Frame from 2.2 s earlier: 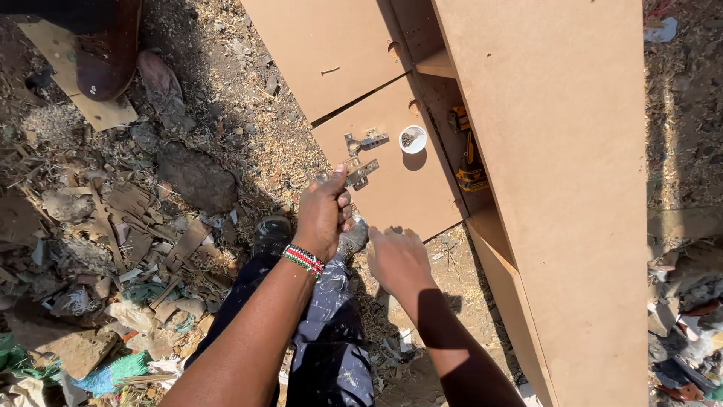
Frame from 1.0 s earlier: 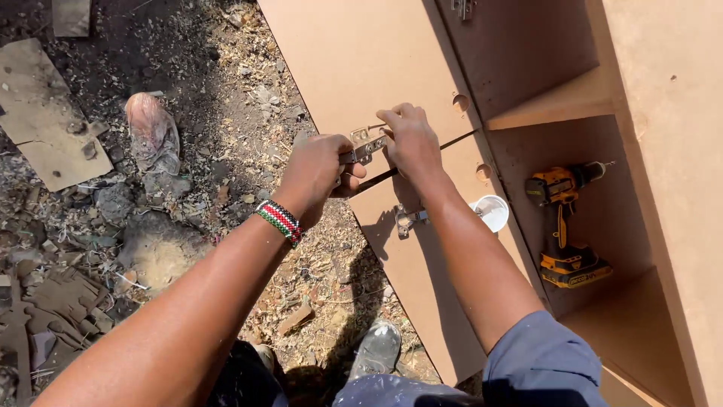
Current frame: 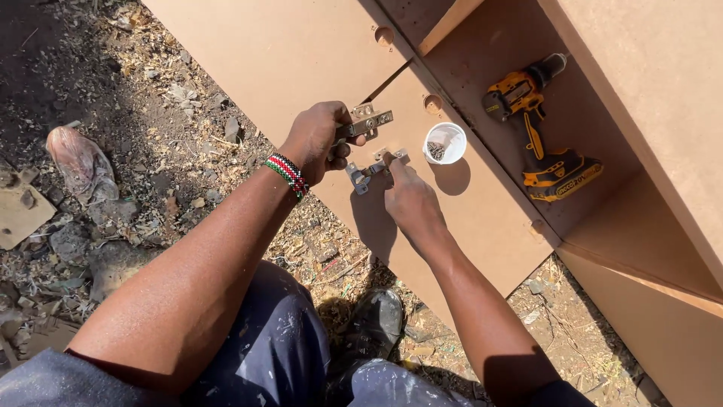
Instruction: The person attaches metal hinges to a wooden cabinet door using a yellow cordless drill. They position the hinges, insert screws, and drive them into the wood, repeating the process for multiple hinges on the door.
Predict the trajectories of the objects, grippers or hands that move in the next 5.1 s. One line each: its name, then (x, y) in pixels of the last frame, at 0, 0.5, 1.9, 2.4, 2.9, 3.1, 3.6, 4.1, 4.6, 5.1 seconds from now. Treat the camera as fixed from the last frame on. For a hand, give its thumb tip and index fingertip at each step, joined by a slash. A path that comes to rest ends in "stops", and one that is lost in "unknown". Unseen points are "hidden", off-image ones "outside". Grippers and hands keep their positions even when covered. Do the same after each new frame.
metal cabinet hinge: (361, 124) (373, 141) (422, 190) (397, 156) (410, 172) (436, 200) (433, 208) (437, 208) (432, 204) (430, 203)
long screw: (411, 140) (425, 170) (450, 247) (470, 246) (450, 253) (438, 255) (430, 265) (427, 267) (422, 261) (422, 255)
left hand: (353, 120)/(354, 125) (380, 153)/(373, 145) (393, 188)/(416, 181) (369, 157)/(397, 147) (377, 169)/(406, 162) (407, 195)/(434, 191) (403, 202)/(435, 201) (413, 199)/(438, 206) (408, 195)/(423, 209) (408, 192)/(418, 208)
right hand: (397, 186)/(387, 159) (416, 171)/(416, 163) (457, 219)/(444, 210) (469, 222)/(464, 212) (448, 224)/(448, 216) (438, 221)/(443, 210) (441, 231)/(443, 220) (441, 231)/(439, 220) (433, 225)/(430, 215) (434, 219)/(426, 214)

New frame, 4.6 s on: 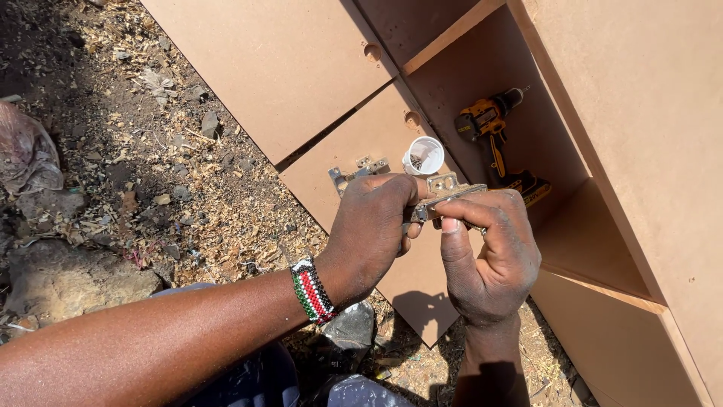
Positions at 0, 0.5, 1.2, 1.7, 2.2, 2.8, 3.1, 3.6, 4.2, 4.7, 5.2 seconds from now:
long screw: (474, 227) (473, 224) (480, 222) (474, 222) (501, 234) (500, 229) (495, 231) (486, 229) stops
left hand: (416, 189)/(428, 204) (415, 187)/(423, 202) (419, 193)/(437, 208) (409, 196)/(425, 202) (424, 199)/(446, 201) (422, 203)/(442, 202) (422, 202)/(438, 201) (422, 202)/(439, 205) (412, 198)/(426, 204) (414, 195)/(427, 204) (414, 195)/(422, 207)
right hand: (449, 213)/(444, 204) (449, 208)/(439, 205) (453, 207)/(446, 202) (451, 206)/(441, 205) (471, 217)/(470, 207) (475, 216)/(470, 206) (472, 215)/(468, 207) (468, 214)/(459, 208) (460, 210)/(451, 206) stops

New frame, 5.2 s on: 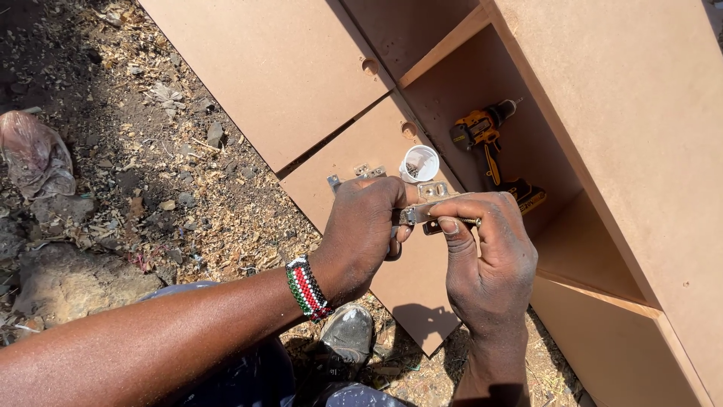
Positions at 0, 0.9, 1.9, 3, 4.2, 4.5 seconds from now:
metal cabinet hinge: (423, 210) (422, 214) (426, 212) (413, 198) (343, 158) (337, 163)
long screw: (468, 220) (464, 221) (492, 227) (505, 225) (416, 212) (395, 203)
left hand: (404, 197)/(412, 208) (395, 196)/(398, 224) (399, 193)/(406, 211) (384, 186)/(408, 192) (336, 161)/(339, 150) (398, 204)/(400, 203)
right hand: (448, 208)/(439, 205) (447, 215)/(436, 217) (468, 220)/(456, 210) (495, 224)/(468, 217) (411, 214)/(414, 198) (397, 205)/(399, 202)

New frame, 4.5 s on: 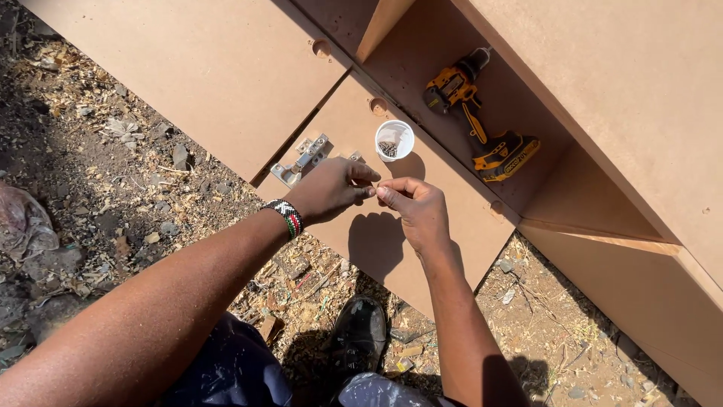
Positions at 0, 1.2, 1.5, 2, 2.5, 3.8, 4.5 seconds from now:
yellow cordless drill: (473, 118) (474, 118) (468, 222) outside outside outside (648, 380)
left hand: (376, 190)/(380, 187) (383, 127)/(359, 167) (383, 219)/(387, 249) outside outside outside (609, 392)/(589, 399)
right hand: (377, 190)/(379, 186) (453, 122)/(490, 111) (449, 254)/(476, 223) outside outside (525, 359)/(508, 347) (494, 307)/(493, 272)

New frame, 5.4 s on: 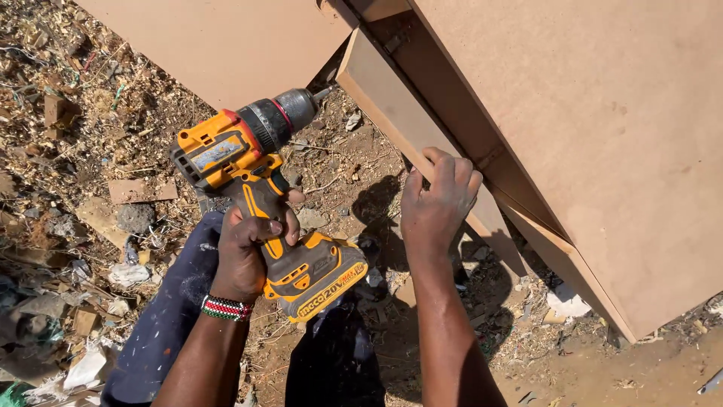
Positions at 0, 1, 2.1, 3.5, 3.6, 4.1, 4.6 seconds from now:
yellow cordless drill: (262, 198) (287, 206) (403, 226) (420, 116) (421, 118) (419, 111) (433, 106)
wooden cabinet door: (427, 153) (384, 146) (373, 158) stops
left hand: (284, 225)/(297, 208) (301, 218)/(298, 218) (382, 230)/(376, 250) (367, 100)/(373, 68) (369, 100)/(374, 68) (363, 47)/(358, 43) (383, 57)/(381, 61)
right hand: (419, 173)/(425, 151) (322, 178)/(343, 170) (373, 219)/(391, 208) (404, 102)/(405, 106) (404, 103)/(406, 107) (396, 102)/(402, 110) (409, 101)/(418, 111)

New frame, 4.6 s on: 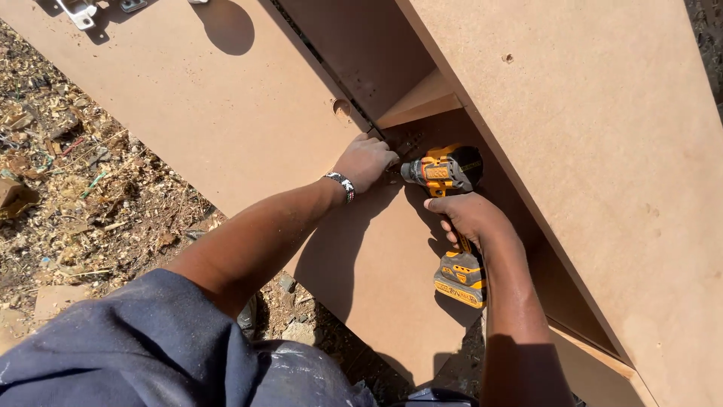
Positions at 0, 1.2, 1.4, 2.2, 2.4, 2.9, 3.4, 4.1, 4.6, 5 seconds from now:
yellow cordless drill: (452, 213) (451, 207) (448, 213) (288, 89) (297, 93) (383, 230) (422, 231) (421, 210) (439, 187) (438, 195)
white plastic cup of screws: (199, 2) (199, 2) (199, 2) outside outside (302, 111) (296, 109) stops
left hand: (394, 166)/(391, 170) (393, 186)/(393, 176) (392, 190)/(393, 181) outside outside (280, 103)/(273, 101) (350, 167)/(352, 155) (359, 194)/(367, 171) (375, 175)/(381, 151) (375, 176)/(381, 152)
right hand: (426, 207)/(435, 217) (426, 206)/(437, 220) (419, 201)/(428, 224) (242, 60)/(259, 87) (256, 66)/(275, 96) (355, 213)/(362, 224) (399, 216)/(399, 222) (403, 197)/(405, 204) (416, 191)/(429, 202) (417, 193)/(427, 204)

